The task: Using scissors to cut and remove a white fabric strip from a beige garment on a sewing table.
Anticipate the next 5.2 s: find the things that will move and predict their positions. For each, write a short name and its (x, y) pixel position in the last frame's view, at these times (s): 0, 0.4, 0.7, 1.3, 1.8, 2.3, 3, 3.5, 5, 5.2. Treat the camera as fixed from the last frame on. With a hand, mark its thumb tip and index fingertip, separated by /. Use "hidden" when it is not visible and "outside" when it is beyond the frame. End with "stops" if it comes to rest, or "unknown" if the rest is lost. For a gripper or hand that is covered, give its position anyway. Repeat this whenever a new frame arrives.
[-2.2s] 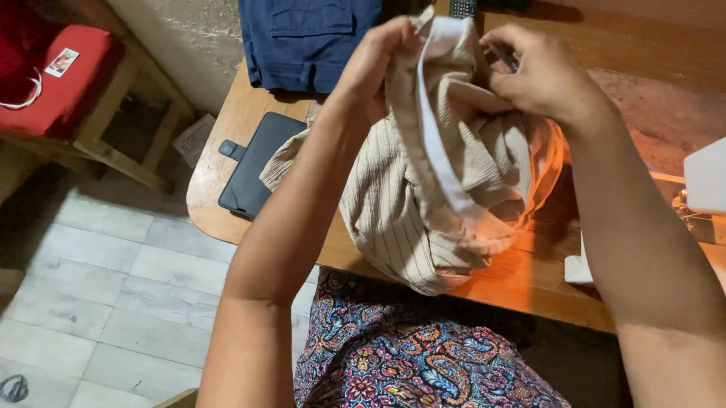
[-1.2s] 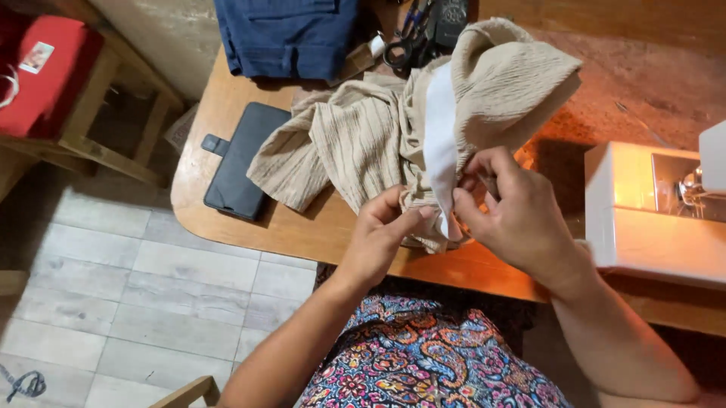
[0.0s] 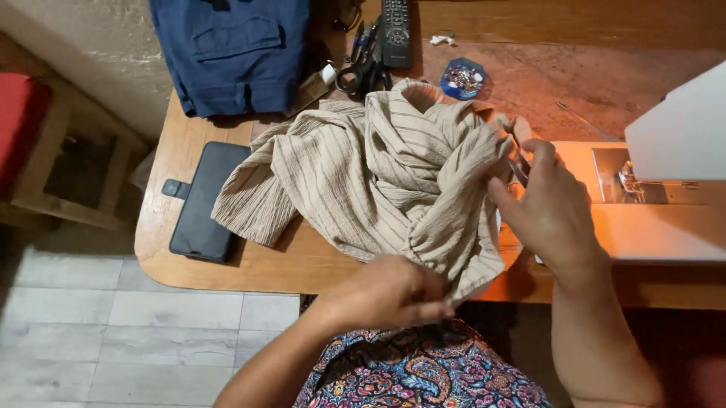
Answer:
beige striped garment with white strip: (380, 181) (381, 185) (386, 190) (376, 189) (383, 198) (391, 203) (365, 158) (351, 173) stops
blue thread snips: (520, 168) (512, 184) (506, 199) (491, 235) (498, 248) (540, 159) (472, 189) (465, 186) (448, 207) (459, 210)
left hand: (446, 303)/(439, 305) (508, 161)/(468, 177) (461, 183)/(469, 189) (458, 160)/(456, 175) (406, 132)/(404, 151) (393, 164)/(398, 140) (334, 39)/(320, 29) (392, 167)/(392, 136) (401, 211)/(407, 220) (408, 215)/(411, 225)
right hand: (498, 185)/(524, 155) (468, 241)/(461, 236) (472, 249)/(473, 240) (466, 220)/(453, 206) (484, 235)/(463, 219) (485, 172)/(492, 136) (450, 161)/(465, 135) (437, 167)/(435, 178) (409, 198)/(411, 208) (435, 207)/(438, 204)

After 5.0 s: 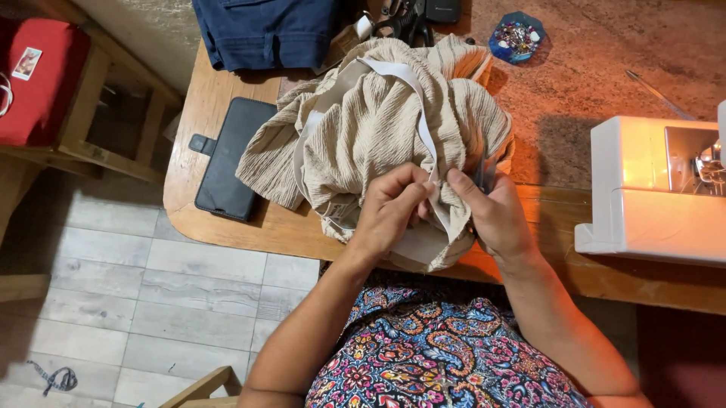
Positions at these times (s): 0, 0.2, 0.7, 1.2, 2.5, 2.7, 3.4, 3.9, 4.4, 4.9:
blue thread snips: (485, 181) (497, 186) (484, 203) (471, 218) (504, 200) (509, 197) (517, 180) (478, 239) (496, 202) (546, 202)
left hand: (432, 182)/(437, 192) (440, 187)/(442, 198) (439, 186)/(437, 198) (447, 187)/(448, 197) (441, 192)/(437, 200) (442, 193)/(436, 201) (421, 180)/(420, 197) (436, 119)/(436, 140) (435, 183)/(455, 153) (429, 199)/(425, 183)
right hand: (443, 169)/(443, 179) (471, 180)/(473, 178) (454, 208)/(433, 210) (467, 194)/(462, 235) (455, 198)/(458, 219) (466, 195)/(469, 196) (483, 168)/(488, 163) (440, 237)/(453, 231) (457, 204)/(480, 198) (528, 182)/(541, 176)

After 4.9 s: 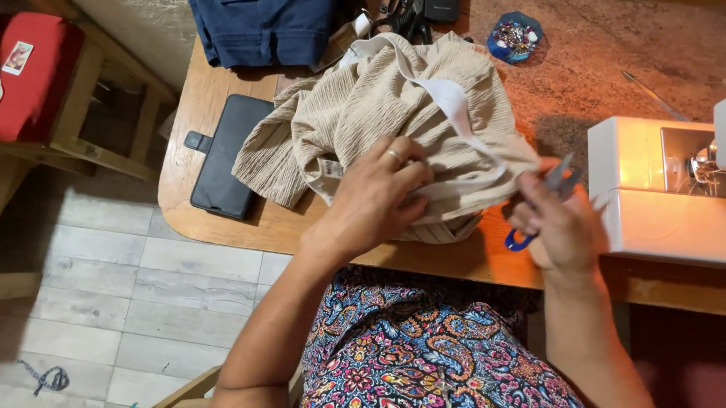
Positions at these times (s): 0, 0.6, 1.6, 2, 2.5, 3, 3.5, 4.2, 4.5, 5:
beige striped garment with white strip: (391, 134) (396, 137) (394, 136) (375, 140) (362, 158) (353, 147) (358, 153) (382, 161) (369, 169) (370, 162)
blue thread snips: (544, 202) (583, 201) hidden hidden (511, 113) stops
large black-handled scissors: (405, 19) (405, 19) (405, 19) (405, 19) (405, 19) (404, 27) outside (484, 43) (461, 61) (424, 105)
left hand: (428, 198)/(424, 182) (374, 175)/(372, 178) (335, 200)/(323, 186) (359, 207)/(352, 191) (377, 241)/(388, 212) (365, 158)/(348, 132) (373, 132)/(347, 102) (380, 75)/(385, 109) (384, 121)/(381, 118) (322, 126)/(333, 130)
right hand: (527, 181)/(539, 176) (544, 174)/(568, 168) (495, 68)/(537, 49) (479, 103)/(488, 54) (428, 102)/(430, 84) (383, 42)/(433, 12) (447, 15)/(438, 3) (451, 105)/(451, 41) (428, 116)/(437, 57) (404, 136)/(426, 87)

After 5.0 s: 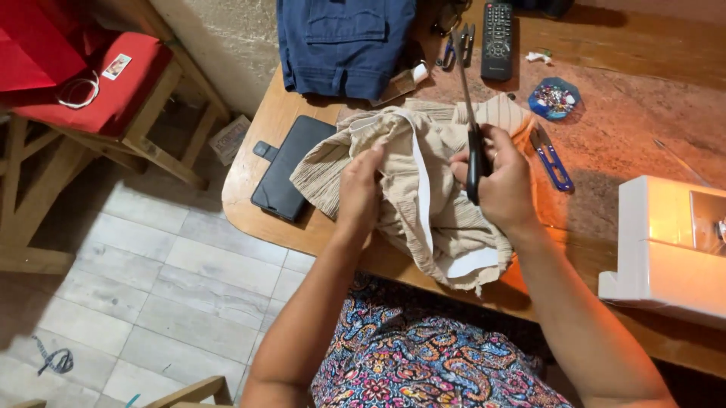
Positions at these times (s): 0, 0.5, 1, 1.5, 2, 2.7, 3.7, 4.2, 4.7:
beige striped garment with white strip: (420, 181) (426, 184) (432, 178) (436, 174) (434, 169) (432, 171) (429, 174) (423, 175) (420, 180)
large black-handled scissors: (474, 138) (472, 241) (474, 230) (512, 235) (533, 261) (538, 269) (533, 262) (538, 261) (538, 240)
left hand: (384, 144)/(391, 150) (385, 187)/(403, 143) (446, 160)/(420, 107) (451, 108)/(423, 128) (439, 211)/(433, 233) (445, 236)/(442, 217) (426, 238)/(437, 201) (435, 217)/(440, 208) (439, 248)/(442, 229)
right hand: (453, 162)/(477, 124) (430, 277)/(459, 214) (438, 260)/(477, 220) (488, 267)/(512, 220) (508, 297)/(528, 247) (520, 314)/(533, 260) (531, 311)/(529, 248) (547, 312)/(529, 256) (559, 291)/(526, 232)

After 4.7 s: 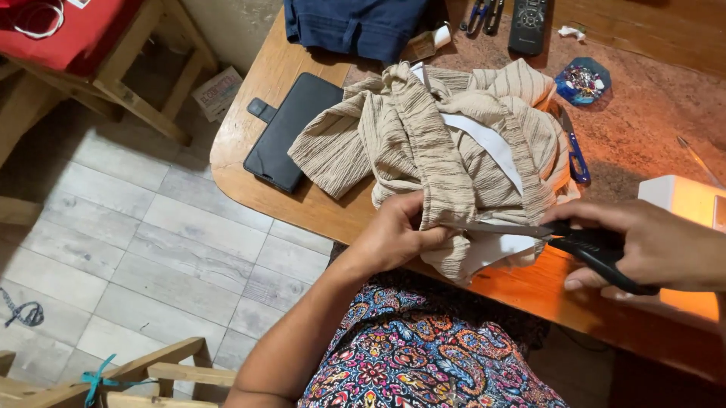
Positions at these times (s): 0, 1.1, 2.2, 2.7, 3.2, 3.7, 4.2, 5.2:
large black-handled scissors: (554, 235) (549, 233) (545, 241) (543, 242) (543, 245) (546, 248) (554, 252) (562, 249)
right hand: (572, 290)/(542, 226) (581, 300)/(541, 226) (585, 303)/(534, 236) (580, 300)/(534, 235) (581, 305)/(533, 240) (583, 308)/(534, 244) (588, 313)/(535, 252) (601, 312)/(549, 247)

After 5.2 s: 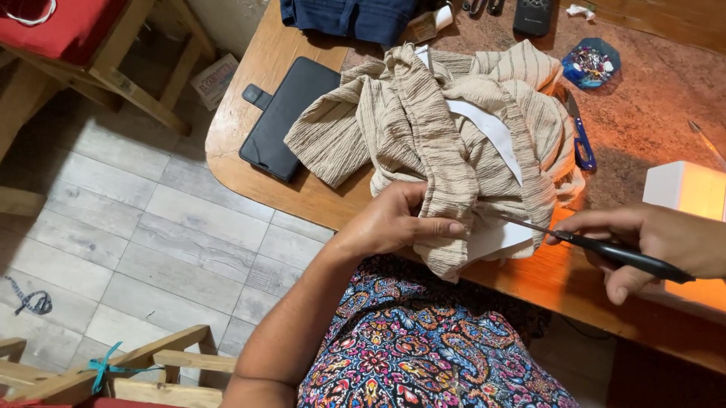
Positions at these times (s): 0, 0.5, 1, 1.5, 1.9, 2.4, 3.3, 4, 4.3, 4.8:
large black-handled scissors: (569, 237) (564, 235) (561, 240) (561, 240) (561, 240) (558, 238) (554, 238) stops
left hand: (458, 233)/(465, 217) (459, 235)/(463, 220) (455, 234)/(464, 217) (448, 228)/(462, 210) (449, 227)/(462, 209) (451, 228)/(465, 208) (444, 229)/(438, 211) (434, 226)/(426, 213) stops
right hand: (609, 301)/(556, 235) (593, 296)/(547, 235) (596, 303)/(545, 240) (595, 300)/(546, 242) (596, 301)/(548, 241) (592, 296)/(545, 237) (590, 295)/(545, 237) stops

